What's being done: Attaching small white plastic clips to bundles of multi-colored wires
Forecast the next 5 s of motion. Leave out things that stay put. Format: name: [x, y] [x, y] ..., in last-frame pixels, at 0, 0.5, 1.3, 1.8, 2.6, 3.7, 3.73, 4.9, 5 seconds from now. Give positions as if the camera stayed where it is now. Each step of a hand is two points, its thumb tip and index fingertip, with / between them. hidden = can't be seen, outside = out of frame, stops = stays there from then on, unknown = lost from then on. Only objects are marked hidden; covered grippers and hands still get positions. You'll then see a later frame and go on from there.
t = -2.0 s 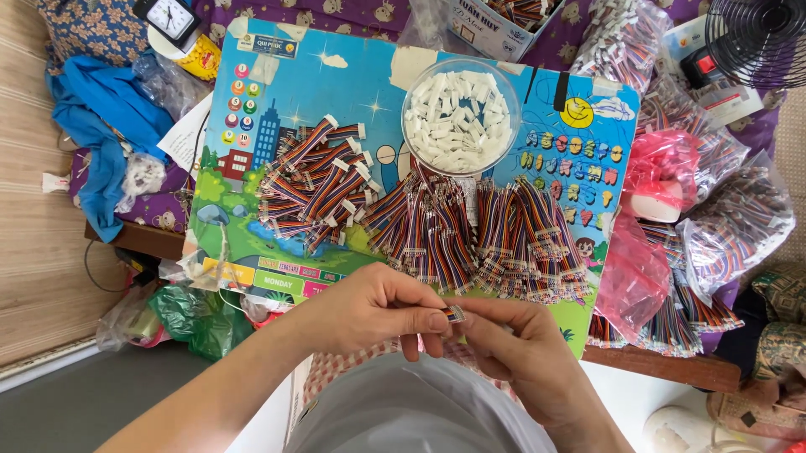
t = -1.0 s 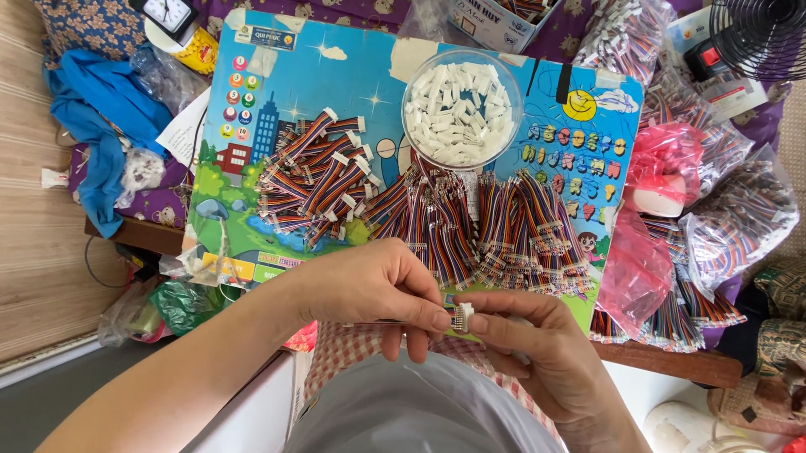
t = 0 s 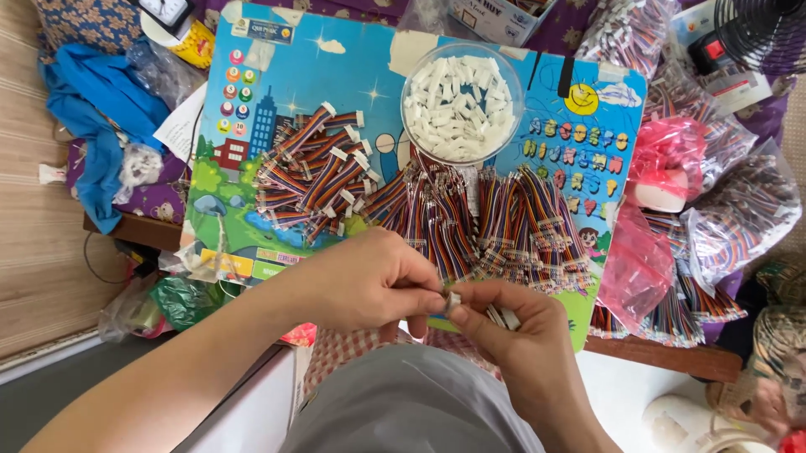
multi-colored ribbon wire: [422, 301] [422, 296] [341, 164] stops
multi-colored ribbon wire: hidden hidden [548, 195] [459, 255] [438, 323] [437, 299] [437, 299] [431, 317] [430, 316]
small white plastic clip: [453, 302] [449, 297] [367, 141] stops
small white plastic clip: hidden hidden hidden hidden hidden [498, 286] [497, 285] [478, 316] [480, 314]
handful of white plastic clips: [504, 318] [497, 318] hidden hidden hidden [510, 310] [509, 310] [534, 353] [534, 351]
left hand: [442, 311]/[423, 333] [437, 301]/[407, 318] [454, 234]/[467, 220] [469, 213]/[493, 220] [483, 304]/[482, 322] [470, 281]/[478, 298] [470, 280]/[476, 301] [465, 321]/[451, 338] [464, 320]/[450, 336]
right hand: [450, 311]/[450, 299] [442, 307]/[443, 300] [561, 234]/[553, 232] [457, 301]/[458, 300] [484, 272]/[481, 277] [521, 277]/[480, 243] [512, 281]/[479, 246] [491, 321]/[473, 306] [492, 321]/[477, 307]

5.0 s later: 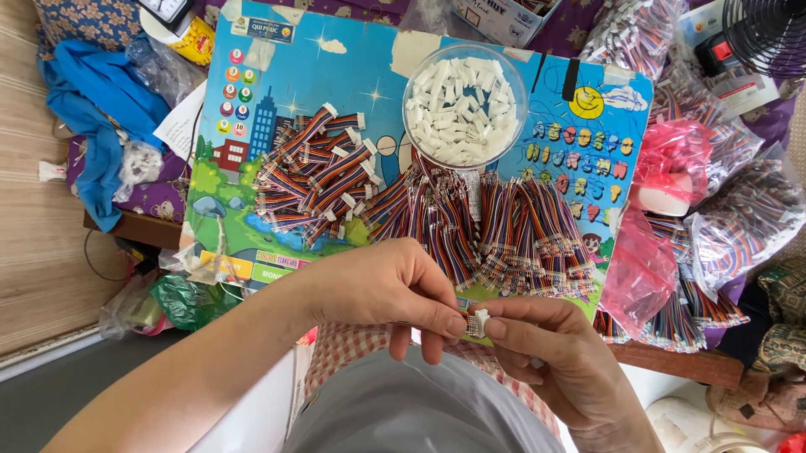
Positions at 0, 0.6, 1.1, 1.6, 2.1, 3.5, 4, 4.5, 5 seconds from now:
multi-colored ribbon wire: [431, 326] [431, 320] [429, 321] [433, 304] [436, 301] [347, 177] hidden hidden hidden
multi-colored ribbon wire: hidden hidden hidden hidden hidden [557, 234] [506, 240] [473, 267] [454, 334]
small white plastic clip: [481, 322] [480, 319] [476, 324] [471, 306] [467, 304] hidden hidden hidden hidden
handful of white plastic clips: [535, 361] hidden hidden [521, 326] [518, 323] hidden hidden hidden hidden
left hand: [465, 332]/[451, 346] [464, 326]/[444, 343] [460, 331]/[442, 343] [462, 313]/[434, 332] [454, 312]/[430, 332] [362, 196]/[362, 155] [505, 277]/[521, 260] [489, 235]/[509, 240] [507, 315]/[507, 335]
right hand: [493, 330]/[478, 315] [491, 327]/[479, 312] [486, 333]/[477, 317] [471, 314]/[469, 303] [467, 316]/[465, 305] [541, 251]/[566, 243] [527, 267]/[537, 288] [477, 307]/[472, 316] [503, 274]/[489, 272]

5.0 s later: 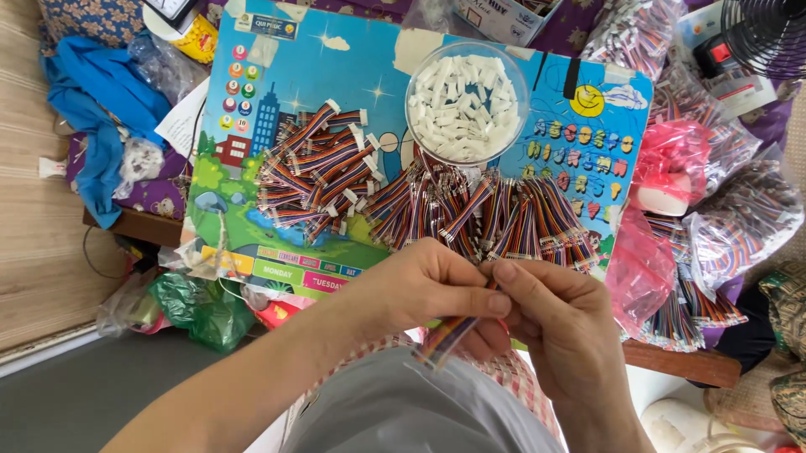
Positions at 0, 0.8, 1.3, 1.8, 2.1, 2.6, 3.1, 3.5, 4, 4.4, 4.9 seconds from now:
multi-colored ribbon wire: [455, 327] [439, 321] [438, 313] [427, 314] [427, 312] [424, 310] [407, 305] [409, 304] [426, 303] [437, 289] [433, 289]
handful of white plastic clips: hidden [497, 341] [513, 348] hidden hidden hidden hidden hidden hidden [522, 324] [509, 324]
left hand: [508, 307]/[507, 328] [467, 321]/[470, 334] [459, 319]/[467, 327] [455, 324]/[445, 340] [456, 323]/[444, 339] [456, 321]/[441, 339] [455, 316]/[443, 335] [454, 315]/[439, 334] [460, 315]/[448, 324] [472, 313]/[443, 329] [447, 299]/[423, 326]
right hand: [503, 269]/[488, 266] [474, 297]/[461, 291] [482, 299]/[455, 299] [481, 326]/[471, 304] [482, 325]/[476, 307] [481, 323]/[474, 304] [485, 327]/[478, 306] [484, 326]/[478, 305] [478, 318]/[470, 300] [466, 310]/[467, 296] [456, 305]/[453, 293]

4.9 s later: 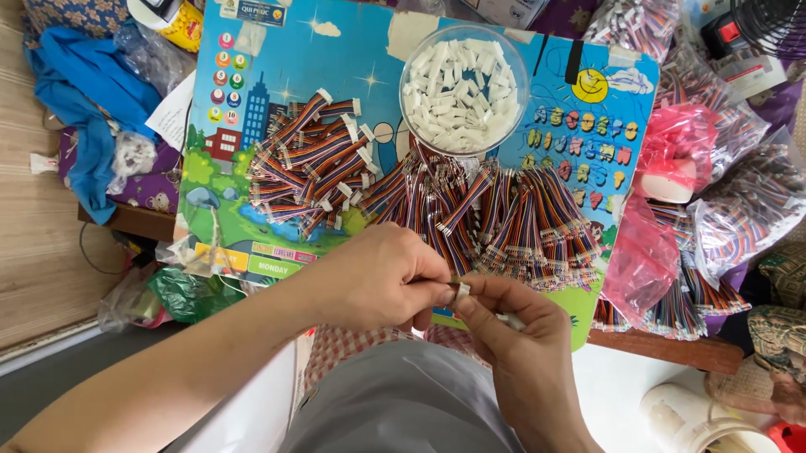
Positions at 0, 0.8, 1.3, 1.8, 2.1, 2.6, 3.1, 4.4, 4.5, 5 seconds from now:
multi-colored ribbon wire: [431, 289] [323, 165] stops
multi-colored ribbon wire: [463, 201] [459, 207] [475, 216] [458, 311] [442, 301] [435, 274] [445, 311] [425, 304] stops
small white plastic clip: [462, 292] [334, 137] stops
small white plastic clip: hidden hidden hidden hidden hidden [509, 283] [503, 287] [480, 304] stops
handful of white plastic clips: [511, 321] hidden hidden hidden hidden [527, 314] hidden hidden hidden [527, 312]
left hand: [447, 297]/[422, 324] [449, 203]/[456, 203] [490, 259]/[503, 250] [495, 293]/[506, 302] [491, 283]/[498, 288] [465, 266]/[474, 273] [475, 319]/[469, 337] [467, 315]/[451, 322] [464, 321]/[448, 326] [465, 306]/[454, 313]
right hand: [457, 301]/[454, 289] [506, 244]/[521, 203] [480, 265]/[480, 298] [510, 265]/[479, 249] [504, 259]/[482, 249] [519, 292]/[487, 248] [484, 290]/[474, 261] [486, 313]/[479, 289] [489, 313]/[478, 291] [486, 311]/[484, 293]

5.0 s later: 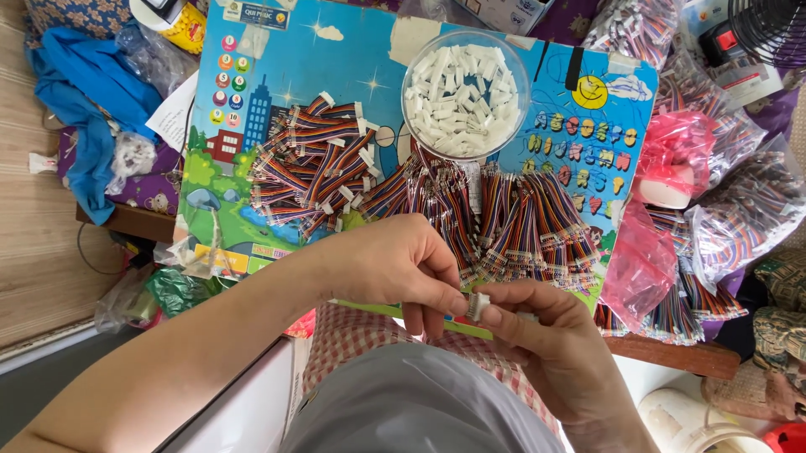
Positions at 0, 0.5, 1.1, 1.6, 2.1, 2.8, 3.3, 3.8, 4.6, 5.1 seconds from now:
multi-colored ribbon wire: [426, 303] [444, 286] [442, 284] [440, 287] [365, 150] [372, 142] stops
multi-colored ribbon wire: hidden hidden hidden hidden [571, 224] [502, 226] [472, 292] [450, 309] [445, 311] [449, 318]
small white plastic clip: [480, 306] [489, 290] [482, 291] [472, 291] hidden hidden hidden hidden hidden hidden
small white plastic clip: hidden hidden hidden hidden hidden hidden hidden hidden [514, 288] [482, 306]
left hand: [466, 311]/[454, 318] [480, 307]/[473, 307] [466, 290]/[447, 316] [459, 289]/[417, 300] [384, 172]/[381, 137] [506, 263]/[520, 257] [506, 277]/[523, 277] [501, 284]/[511, 295] [471, 317]/[473, 332] [475, 328]/[482, 339]
right hand: [486, 316]/[484, 297] [491, 301]/[490, 280] [485, 300]/[485, 279] [470, 295]/[467, 282] [568, 235]/[594, 233] [503, 276]/[494, 262] [541, 267]/[506, 255] [508, 260]/[488, 262] [494, 299]/[493, 279] [490, 317]/[476, 297]

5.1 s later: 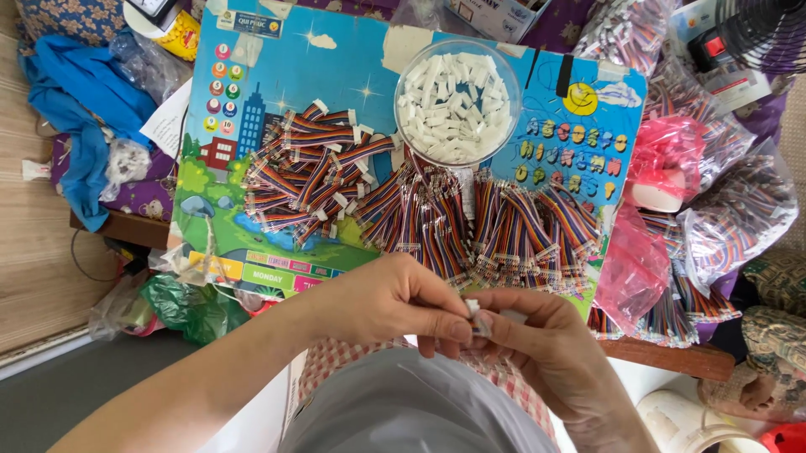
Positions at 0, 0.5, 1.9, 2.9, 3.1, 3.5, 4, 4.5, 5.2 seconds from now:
multi-colored ribbon wire: [441, 323] [427, 312] [435, 304] [431, 288] [427, 282] [396, 225] [364, 165] stops
multi-colored ribbon wire: hidden hidden hidden hidden hidden [532, 222] [532, 223] [492, 227] [461, 317]
small white plastic clip: [475, 311] [484, 312] [481, 308] [461, 294] [457, 287] hidden hidden hidden hidden
handful of white plastic clips: hidden hidden [524, 312] [503, 308] [499, 301] hidden hidden hidden hidden
left hand: [467, 334]/[474, 344] [464, 318]/[450, 336] [466, 318]/[449, 330] [443, 296]/[424, 324] [445, 291]/[428, 314] [415, 197]/[418, 163] [470, 263]/[475, 272] [506, 264]/[521, 254] [508, 303]/[518, 315]
right hand: [483, 321]/[469, 302] [495, 320]/[479, 299] [490, 316]/[483, 303] [457, 301]/[457, 293] [458, 293]/[451, 285] [537, 250]/[550, 246] [551, 253]/[554, 251] [497, 272]/[486, 278] [523, 263]/[546, 323]

